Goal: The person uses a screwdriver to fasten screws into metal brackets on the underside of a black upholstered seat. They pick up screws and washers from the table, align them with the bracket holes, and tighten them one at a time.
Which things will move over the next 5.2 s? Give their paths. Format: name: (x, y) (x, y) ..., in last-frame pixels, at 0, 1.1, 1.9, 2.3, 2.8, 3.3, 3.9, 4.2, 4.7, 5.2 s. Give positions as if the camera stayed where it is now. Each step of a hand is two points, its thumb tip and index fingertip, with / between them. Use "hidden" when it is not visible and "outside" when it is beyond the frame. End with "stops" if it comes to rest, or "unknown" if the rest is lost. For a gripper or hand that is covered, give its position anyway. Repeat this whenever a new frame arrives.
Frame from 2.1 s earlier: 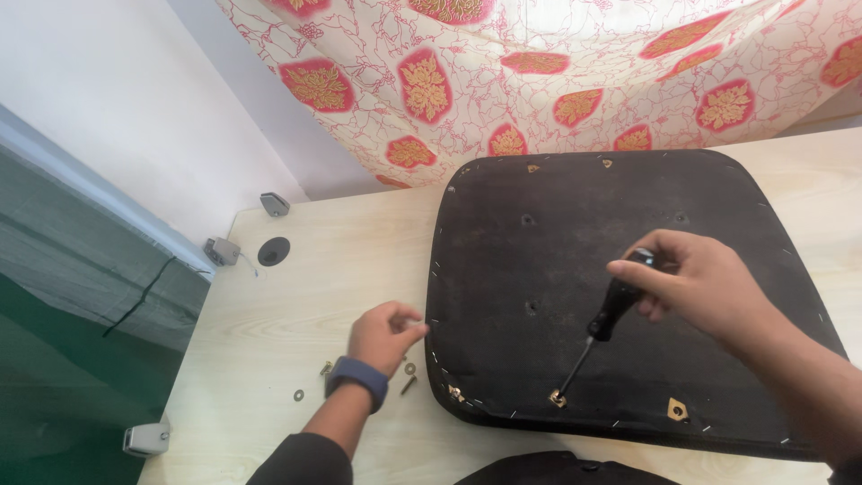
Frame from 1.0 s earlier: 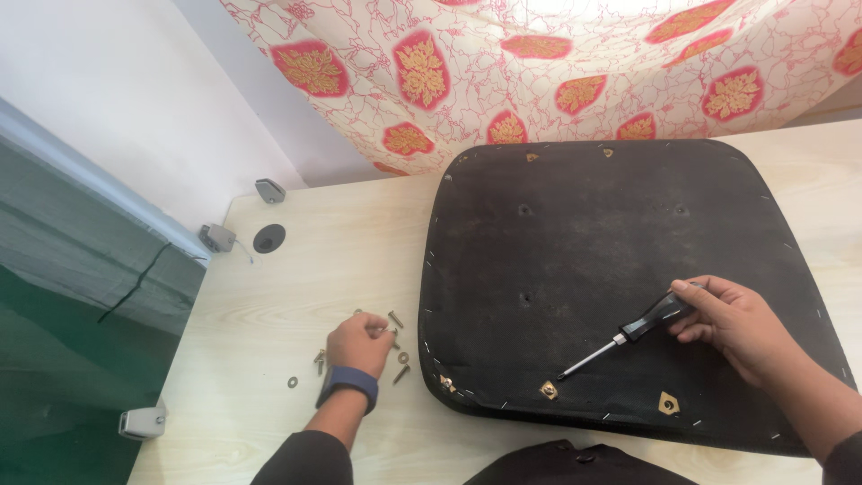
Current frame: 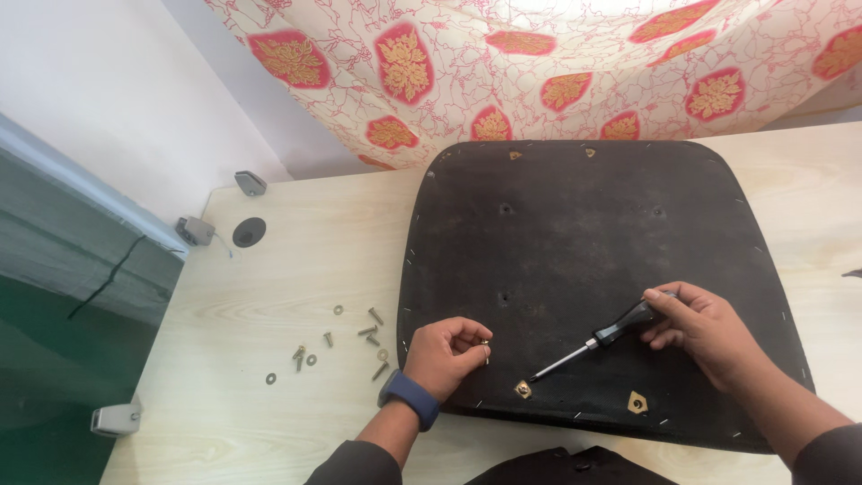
black-handled screwdriver: (606, 335) (590, 341) (593, 335) (585, 320) (638, 312) (657, 284) (722, 329) (703, 340) (710, 348) (709, 347)
small metal screw: (486, 350) (474, 359) (472, 345) (482, 303) (611, 378) (628, 382) (636, 396) stops
left hand: (488, 347)/(490, 340) (474, 353)/(482, 340) (472, 343)/(480, 328) (485, 302)/(487, 287) (609, 378)/(612, 367) (627, 381)/(628, 369) (635, 396)/(636, 384) stops
right hand: (654, 295)/(645, 302) (637, 286)/(634, 304) (662, 290)/(644, 294) (667, 292)/(643, 287) (680, 285)/(680, 263) (697, 258)/(697, 239) (746, 310)/(721, 254) (726, 342)/(703, 287) (730, 358)/(700, 309) (724, 355)/(700, 304)

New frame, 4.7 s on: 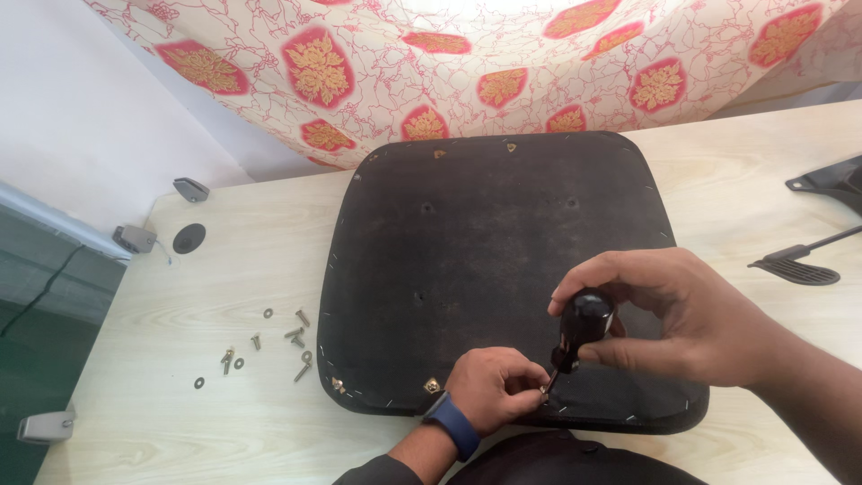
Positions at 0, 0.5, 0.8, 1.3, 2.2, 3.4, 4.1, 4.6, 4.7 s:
black-handled screwdriver: (568, 350) (564, 349) (562, 352) (573, 342) (594, 352) (575, 350) (559, 357) (552, 348) (551, 340)
right hand: (586, 359)/(560, 310) (579, 357)/(557, 306) (578, 363)/(557, 312) (549, 361)/(562, 327) (593, 329)/(607, 311) (585, 341)/(587, 312) (564, 356)/(560, 323) (544, 372)/(546, 340) (542, 361)/(546, 329)

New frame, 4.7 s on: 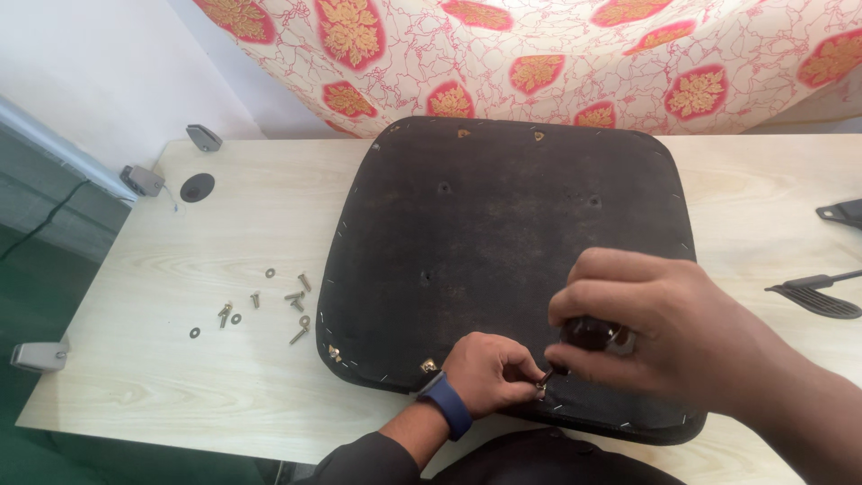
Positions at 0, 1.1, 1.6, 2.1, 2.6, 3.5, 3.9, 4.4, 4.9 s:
black-handled screwdriver: (574, 337) (555, 345) (536, 354) (568, 350) (576, 349) (571, 349) (575, 352) (575, 352) (571, 344)
left hand: (541, 390)/(538, 380) (544, 392)/(540, 381) (543, 393)/(543, 389) (552, 385)/(554, 377) (562, 390)/(560, 377) (556, 387)/(558, 377) (558, 388)/(556, 379) (554, 387)/(558, 376) (554, 382)/(562, 374)
right hand: (562, 358)/(570, 325) (585, 338)/(551, 308) (566, 352)/(529, 314) (601, 349)/(591, 301) (602, 363)/(599, 310) (612, 354)/(632, 304) (610, 351)/(598, 304) (605, 346)/(596, 302) (592, 340)/(582, 279)

